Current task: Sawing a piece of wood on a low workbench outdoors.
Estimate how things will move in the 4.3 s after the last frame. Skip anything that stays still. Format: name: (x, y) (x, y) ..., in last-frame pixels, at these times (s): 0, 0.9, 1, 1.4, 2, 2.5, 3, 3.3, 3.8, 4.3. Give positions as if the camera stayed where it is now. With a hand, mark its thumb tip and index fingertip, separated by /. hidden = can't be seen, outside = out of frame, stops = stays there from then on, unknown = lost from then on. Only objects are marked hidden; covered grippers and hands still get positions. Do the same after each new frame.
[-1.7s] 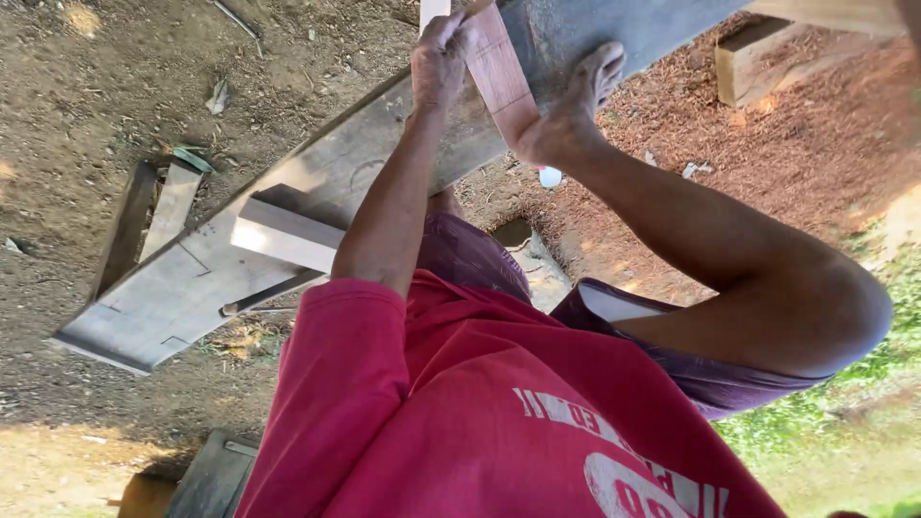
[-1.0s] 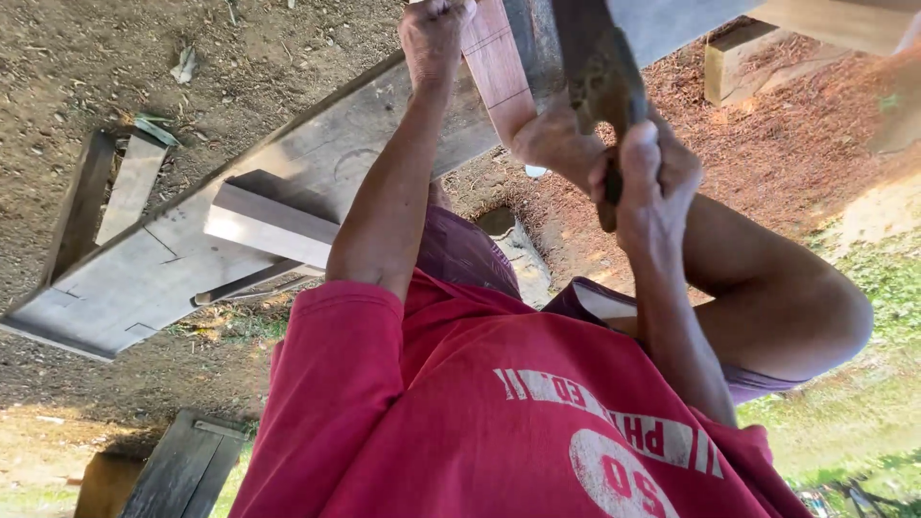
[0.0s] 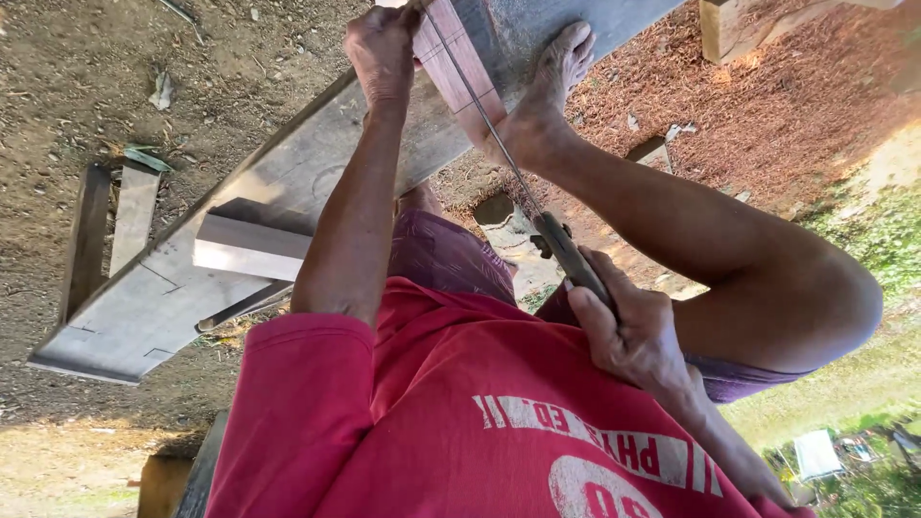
hand saw with dark handle: (515, 173) (519, 186) (501, 146) (516, 194) (516, 191) (517, 195) (509, 183) (447, 52) (446, 38) (462, 86)
right hand: (575, 295)/(582, 249) (568, 299)/(568, 263) (543, 230)/(544, 209) (572, 307)/(570, 268) (572, 309)/(575, 275) (558, 296)/(558, 266) (561, 281)/(556, 248) (482, 116)/(491, 113) (483, 118)/(493, 117) (497, 153)/(504, 144)

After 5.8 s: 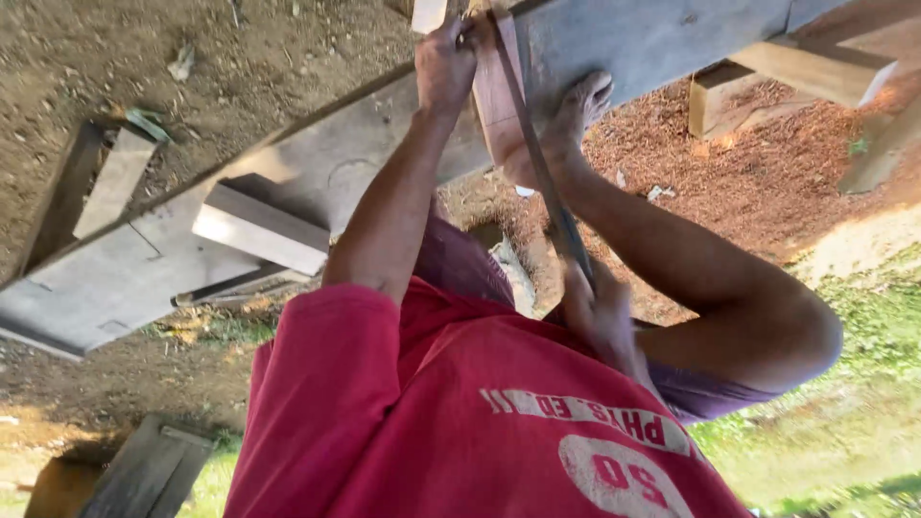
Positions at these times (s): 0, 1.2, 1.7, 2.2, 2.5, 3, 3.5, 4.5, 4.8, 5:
hand saw with dark handle: (538, 158) (675, 106) (707, 105) (603, 97) (556, 106) (581, 201) (579, 205) (561, 162) (539, 76) (534, 67)
pinkish wooden block with pencil lines: (499, 89) (506, 101) (522, 104) (508, 90) (507, 96) (509, 86) (510, 100) (515, 120) (501, 84) (490, 77)
left hand: (469, 42)/(473, 28) (514, 60)/(480, 18) (535, 134)/(509, 59) (501, 70)/(471, 14) (495, 65)/(479, 21) (485, 54)/(484, 26) (459, 49)/(467, 41) (487, 51)/(487, 42) (479, 39)/(479, 28) (467, 39)/(473, 19)
right hand: (567, 252)/(562, 259) (701, 223)/(669, 234) (745, 217)/(695, 209) (639, 188)/(617, 181) (586, 188)/(576, 167) (620, 342)/(625, 303) (597, 329)/(611, 282) (582, 188)/(614, 149) (555, 141)/(543, 150) (569, 155)/(565, 134)

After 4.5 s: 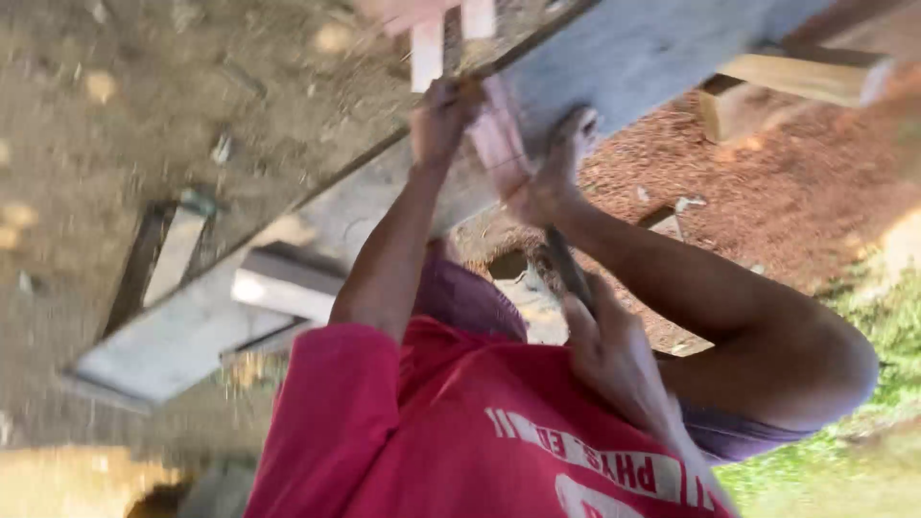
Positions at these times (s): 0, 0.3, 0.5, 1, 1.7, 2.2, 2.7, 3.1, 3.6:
hand saw with dark handle: (525, 180) (496, 100) (486, 94) (589, 139) (536, 196) (502, 82) (654, 146) (624, 148) (580, 155)
pinkish wooden block with pencil lines: (497, 137) (478, 106) (468, 100) (491, 111) (489, 108) (482, 101) (497, 113) (487, 133) (493, 109)
left hand: (458, 78)/(457, 70) (449, 69)/(447, 58) (440, 70)/(443, 50) (487, 94)/(435, 41) (449, 70)/(445, 46) (451, 68)/(449, 44) (503, 121)/(464, 68) (510, 159)/(458, 114) (487, 85)/(433, 61)
right hand: (547, 202)/(576, 159) (521, 158)/(515, 167) (534, 171)/(532, 150) (619, 219)/(604, 233) (577, 311)/(578, 291) (527, 151)/(518, 165) (683, 236)/(655, 240) (662, 238)/(638, 249) (616, 243)/(605, 221)

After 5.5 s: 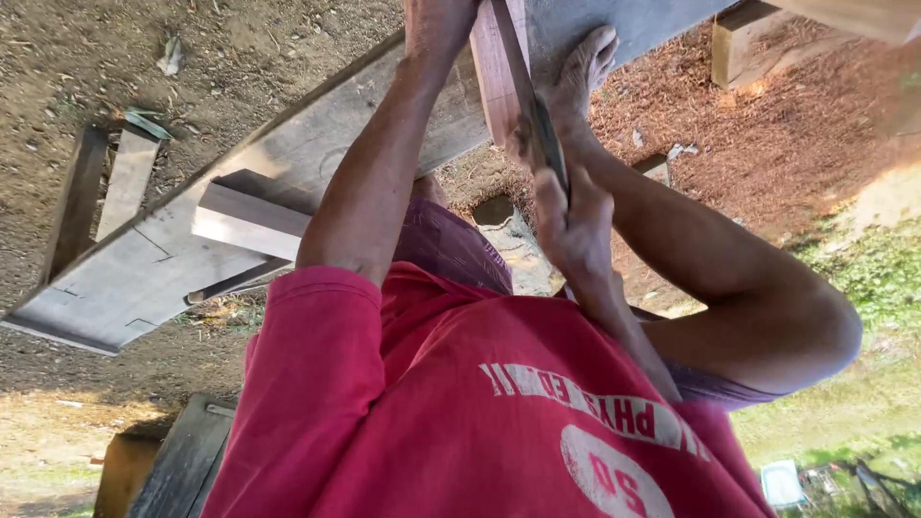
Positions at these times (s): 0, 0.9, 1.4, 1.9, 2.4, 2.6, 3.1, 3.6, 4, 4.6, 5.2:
hand saw with dark handle: (525, 94) (553, 173) (535, 125) (523, 90) (518, 37) (546, 180) (550, 175) (537, 155) (522, 59) (525, 98) (528, 122)
left hand: outside outside/(468, 2) outside outside outside/(467, 0) (462, 12)/(465, 3) (472, 4)/outside outside (464, 11)/(464, 8) outside outside
right hand: (545, 178)/(541, 187) (588, 290)/(580, 267) (564, 241)/(558, 240) (549, 166)/(537, 131) (525, 87)/(593, 56) (577, 309)/(574, 281) (583, 305)/(577, 282) (571, 272)/(565, 246) (536, 123)/(537, 140) (547, 171)/(537, 137) (553, 228)/(550, 206)

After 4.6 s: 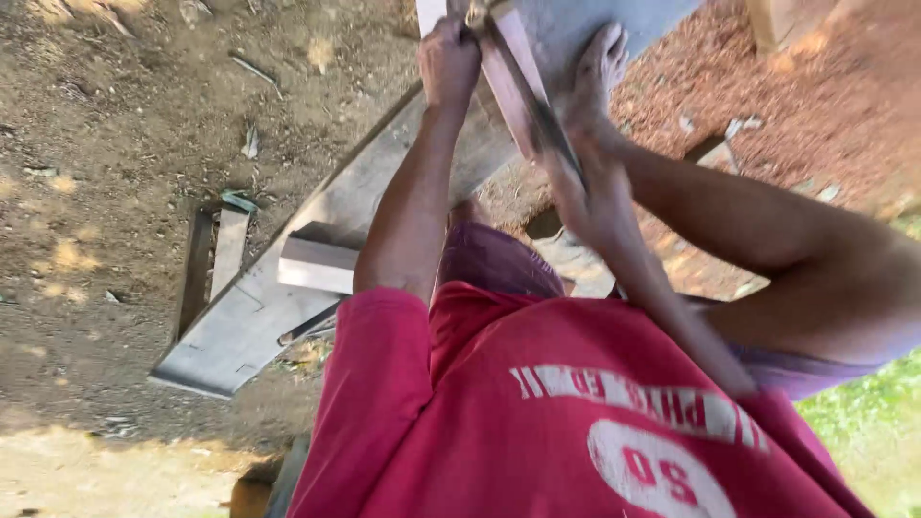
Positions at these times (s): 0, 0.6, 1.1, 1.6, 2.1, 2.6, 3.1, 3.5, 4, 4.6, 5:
hand saw with dark handle: (530, 101) (540, 123) (520, 119) (512, 74) (499, 42) (499, 36) (516, 90) (713, 113) (714, 93) (694, 112) (694, 131)
pinkish wooden block with pencil lines: (514, 79) (516, 88) (506, 97) (509, 75) (500, 70) (500, 91) (513, 90) (514, 84) (500, 84) (498, 89) (496, 95)
left hand: (464, 23)/(468, 12) (483, 23)/(469, 29) (462, 39)/(463, 38) (473, 28)/(472, 22) (457, 30)/(463, 28) (454, 44)/(459, 43) (460, 41)/(463, 38) (520, 66)/(450, 16) (527, 123)/(479, 53) (524, 133)/(482, 56) (476, 113)/(471, 65)
right hand: (563, 163)/(549, 134) (582, 217)/(578, 198) (554, 186)/(554, 148) (534, 135)/(542, 113) (533, 115)/(530, 123) (519, 68)/(527, 105) (533, 145)/(532, 150) (768, 234)/(729, 245) (764, 193)/(712, 213) (736, 209)/(698, 218) (716, 219)/(688, 227)

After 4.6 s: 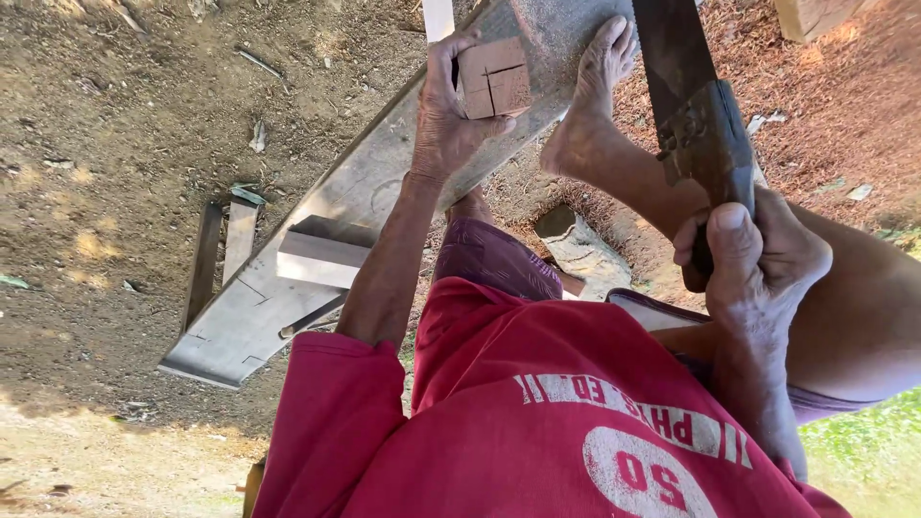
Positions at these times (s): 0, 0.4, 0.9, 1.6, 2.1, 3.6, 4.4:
hand saw with dark handle: (691, 101) (696, 134) (684, 41) (656, 49) (647, 39) hidden (654, 118)
pinkish wooden block with pencil lines: (494, 79) (494, 86) (456, 72) (396, 7) outside hidden hidden
reddish-brown wooden block: hidden hidden hidden hidden hidden (569, 288) (655, 274)
left hand: (523, 126)/(477, 45) (471, 105)/(469, 55) (464, 74)/(450, 53) outside/(382, 10) (435, 39)/(421, 30) (480, 180)/(453, 129) (623, 290)/(651, 232)
right hand: (734, 207)/(697, 216) (715, 218)/(689, 227) (661, 83)/(690, 76) (593, 117)/(616, 113) (593, 108)/(613, 105) (573, 291)/(582, 304) (663, 296)/(694, 254)

